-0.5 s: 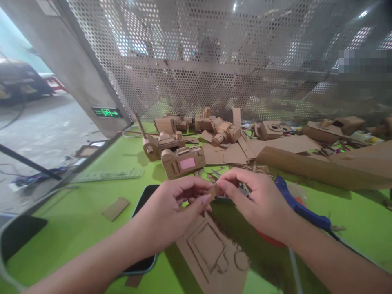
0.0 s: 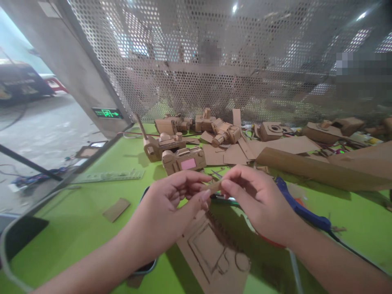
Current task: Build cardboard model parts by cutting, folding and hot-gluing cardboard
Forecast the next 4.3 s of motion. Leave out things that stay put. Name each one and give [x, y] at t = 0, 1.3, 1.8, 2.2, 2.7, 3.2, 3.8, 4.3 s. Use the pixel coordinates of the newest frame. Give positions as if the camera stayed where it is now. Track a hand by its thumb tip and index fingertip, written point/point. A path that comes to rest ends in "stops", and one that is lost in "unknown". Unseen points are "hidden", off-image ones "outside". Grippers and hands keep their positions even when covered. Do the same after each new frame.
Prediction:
small cardboard strip: [214, 187] [209, 199] [204, 195] [202, 193] [210, 183] [237, 162] [238, 155] [237, 161]
left hand: [211, 192]/[213, 186] [205, 189]/[210, 199] [200, 175]/[200, 166] [211, 195]/[208, 189] [207, 184]/[204, 177] [146, 137]/[158, 156] [175, 163]/[174, 168] [188, 188]/[187, 192]
right hand: [222, 181]/[222, 193] [208, 205]/[213, 228] [230, 166]/[224, 181] [214, 197]/[213, 202] [219, 187]/[219, 194] [241, 164]/[240, 166] [244, 164]/[242, 167] [243, 168]/[240, 171]

